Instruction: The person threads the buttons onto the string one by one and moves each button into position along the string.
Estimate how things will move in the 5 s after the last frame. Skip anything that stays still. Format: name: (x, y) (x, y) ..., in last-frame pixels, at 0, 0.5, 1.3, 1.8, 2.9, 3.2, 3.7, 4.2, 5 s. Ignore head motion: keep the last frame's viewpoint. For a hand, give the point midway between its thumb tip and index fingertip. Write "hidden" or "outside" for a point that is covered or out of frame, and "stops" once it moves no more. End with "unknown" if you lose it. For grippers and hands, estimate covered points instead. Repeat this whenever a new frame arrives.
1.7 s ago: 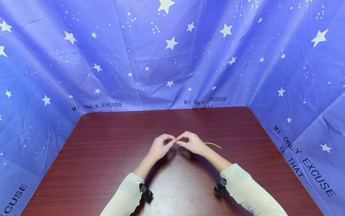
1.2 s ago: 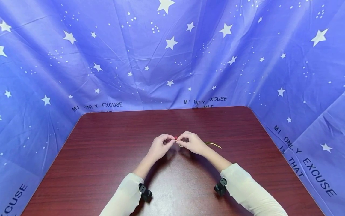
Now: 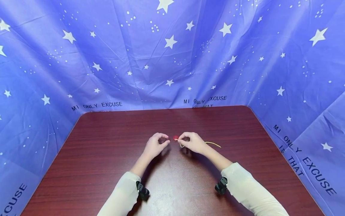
dark magenta button: (167, 139) (167, 139) (167, 139) (165, 139) (168, 136) (169, 135) (171, 134) (173, 135) (175, 135)

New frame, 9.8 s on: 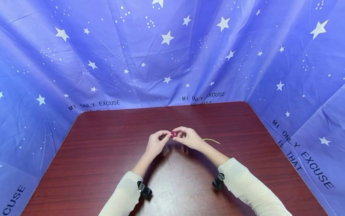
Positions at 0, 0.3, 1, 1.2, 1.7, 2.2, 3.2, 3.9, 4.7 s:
yellow string: (205, 139) (205, 139) (207, 139) (207, 139) (208, 139) (178, 136) (180, 137) stops
dark magenta button: (174, 134) (175, 135) (177, 136) (178, 136) (179, 136) (182, 136) (184, 136) (186, 137) (187, 137)
right hand: (175, 136) (177, 137) (178, 137) (179, 137) (180, 137) (183, 138) (186, 138) (188, 138) (189, 139)

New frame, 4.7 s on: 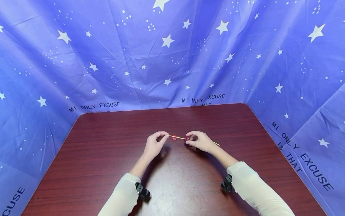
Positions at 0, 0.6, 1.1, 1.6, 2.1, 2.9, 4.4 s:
yellow string: (182, 139) (183, 138) (184, 140) (184, 141) (185, 142) (183, 142) (207, 142)
right hand: (189, 140) (190, 140) (191, 142) (191, 144) (191, 144) (188, 140) (177, 142)

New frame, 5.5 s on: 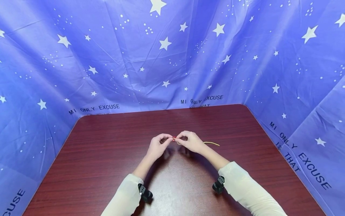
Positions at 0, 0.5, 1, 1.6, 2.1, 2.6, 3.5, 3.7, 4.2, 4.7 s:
red button: (174, 139) (174, 139) (174, 139) (174, 139) (174, 139) (173, 138) (171, 133) (172, 130) (173, 132) (174, 133)
left hand: (174, 139) (173, 139) (174, 140) (176, 139) (177, 139) (176, 140) (174, 132) (174, 131) (175, 132) (177, 133)

